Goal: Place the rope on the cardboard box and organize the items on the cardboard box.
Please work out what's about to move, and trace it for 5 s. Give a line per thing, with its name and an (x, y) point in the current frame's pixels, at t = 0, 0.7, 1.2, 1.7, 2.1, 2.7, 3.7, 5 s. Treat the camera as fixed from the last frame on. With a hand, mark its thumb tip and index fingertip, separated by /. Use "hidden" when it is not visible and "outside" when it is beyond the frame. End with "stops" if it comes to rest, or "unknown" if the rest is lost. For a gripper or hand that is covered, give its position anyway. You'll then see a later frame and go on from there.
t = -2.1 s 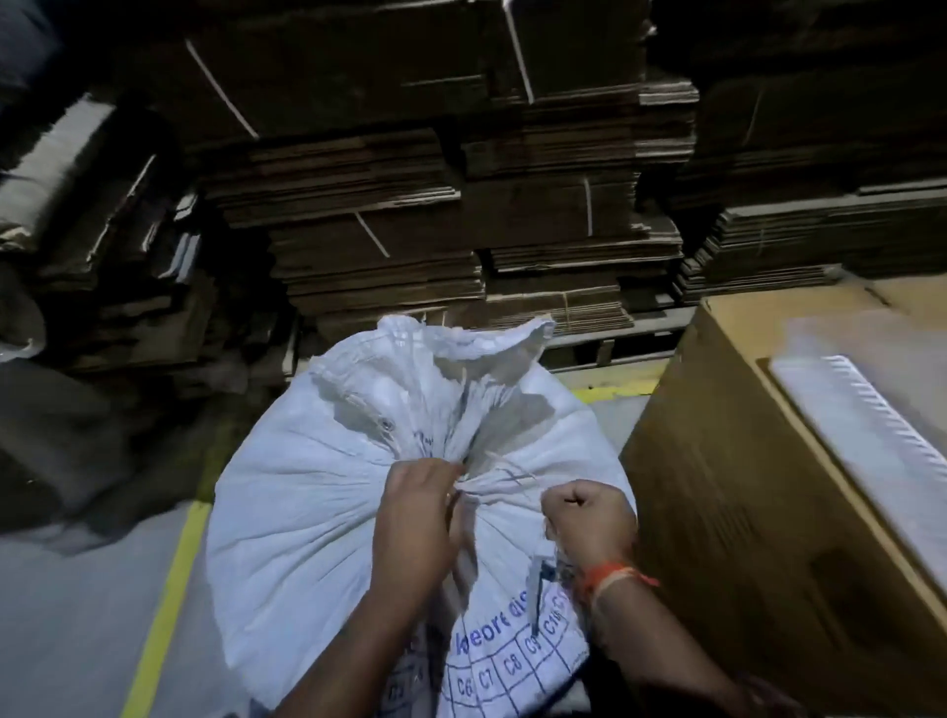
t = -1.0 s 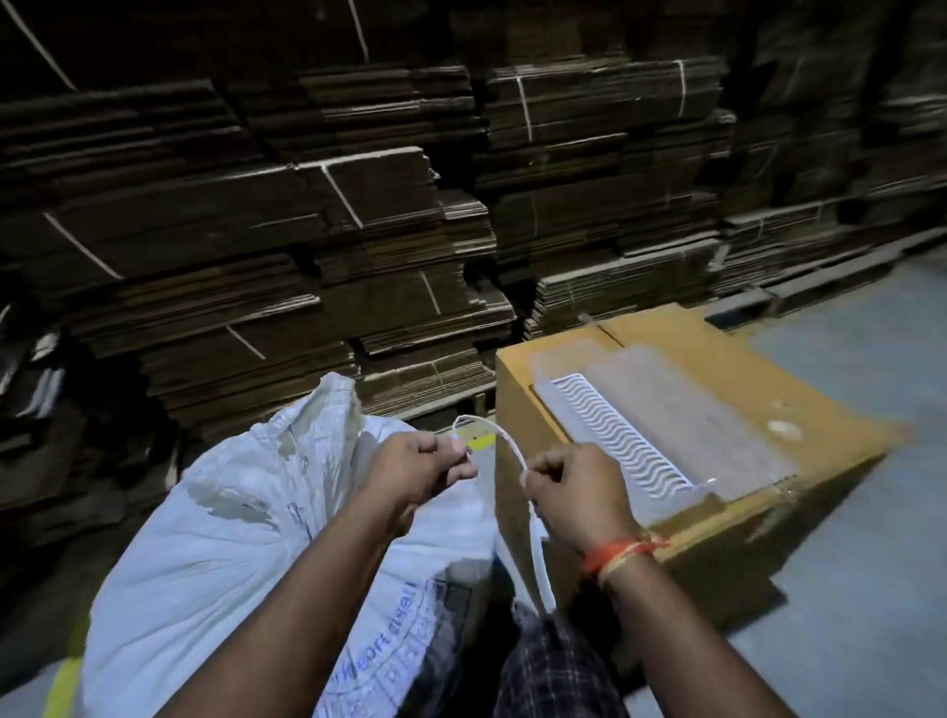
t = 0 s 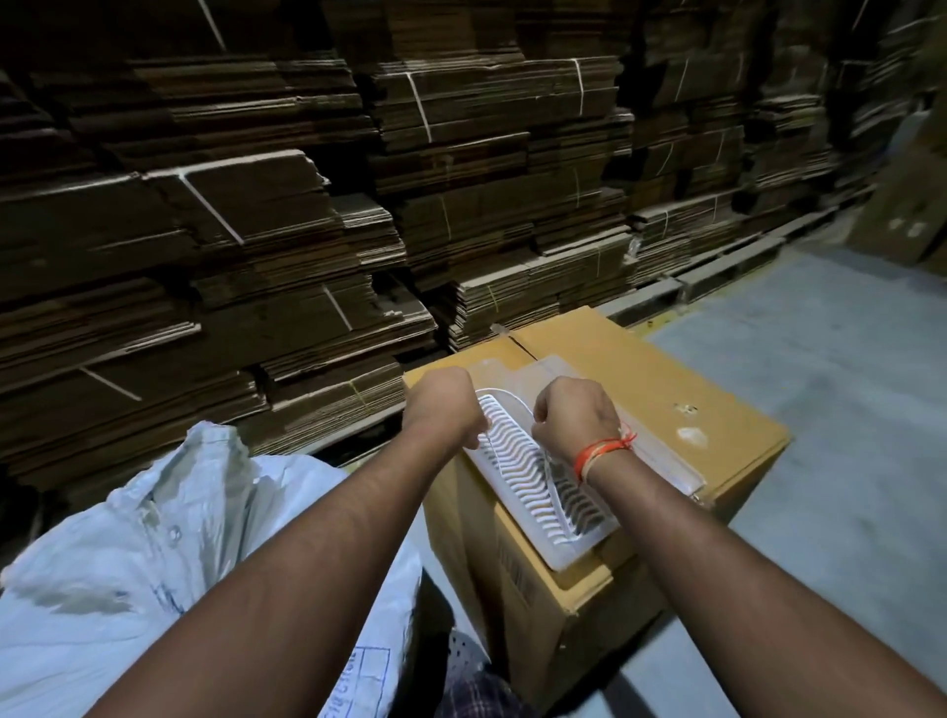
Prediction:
white rope: (521, 403) (564, 468) (564, 468) (564, 468) (564, 468) hidden hidden hidden
translucent plastic lid: (621, 429) (584, 434) (586, 443) (604, 428) (555, 398) (529, 438) stops
left hand: (486, 427)/(463, 423) (553, 378)/(552, 363) (539, 390)/(543, 382) (597, 318)/(548, 319) (504, 339)/(505, 338) (465, 371)/(475, 355) (473, 385)/(465, 358) (471, 382)/(479, 367)
right hand: (540, 420)/(539, 424) (652, 446)/(656, 448) (654, 484)/(663, 467) (706, 478)/(698, 462) (651, 490)/(636, 502) (610, 502)/(630, 483) (558, 507)/(620, 462) (585, 499)/(604, 471)

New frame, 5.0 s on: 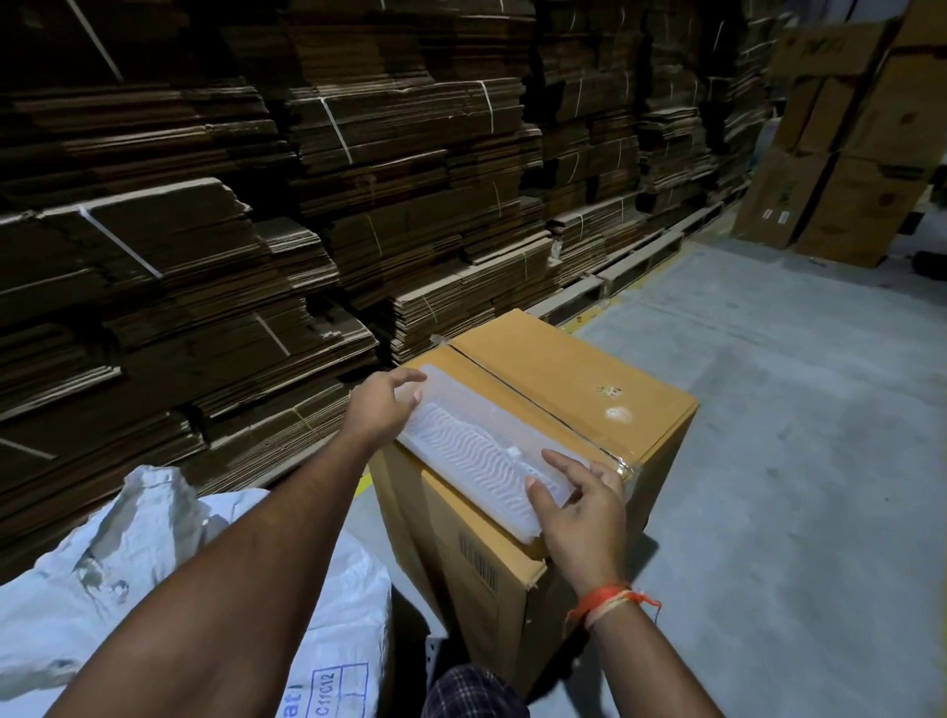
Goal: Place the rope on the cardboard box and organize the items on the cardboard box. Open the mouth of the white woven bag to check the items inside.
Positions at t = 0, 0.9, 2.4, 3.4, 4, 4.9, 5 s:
white woven bag: (170, 600) outside outside outside (216, 707) (218, 711) (226, 705)
translucent plastic lid: (481, 444) (499, 415) stops
left hand: (418, 391)/(424, 376) outside outside outside (102, 690)/(144, 628) outside outside
right hand: (533, 481)/(547, 454) outside (145, 591)/(175, 607) (268, 611)/(267, 609) (172, 701)/(193, 638) (368, 570)/(376, 577) (369, 577)/(381, 587)

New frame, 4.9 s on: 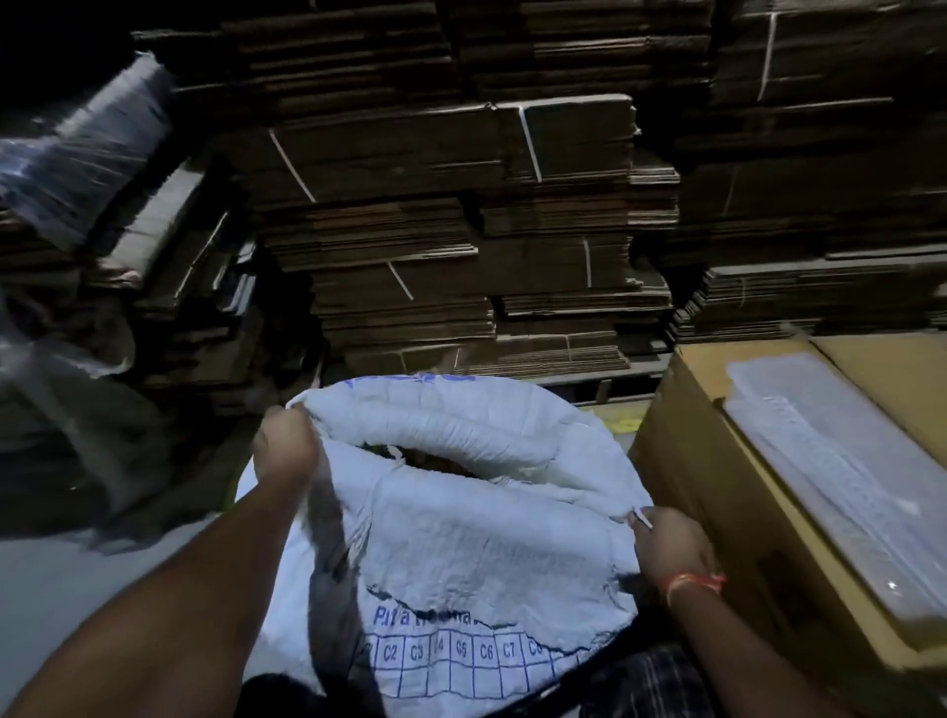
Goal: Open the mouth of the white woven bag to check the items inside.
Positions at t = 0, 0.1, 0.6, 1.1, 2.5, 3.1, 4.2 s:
white woven bag: (451, 533) (457, 532) (438, 532) (428, 514) (447, 516) (441, 517) (434, 511)
left hand: (290, 435)/(292, 433) (295, 429)/(295, 430) (411, 468)/(407, 438) (416, 550)/(447, 522) (325, 420)/(327, 408) (346, 425)/(343, 412) (413, 499)/(411, 488)
right hand: (638, 516)/(638, 526) (636, 523)/(640, 537) (557, 478)/(554, 473) (462, 417)/(471, 407) (601, 526)/(567, 482) (583, 527)/(545, 485) (489, 423)/(480, 408)

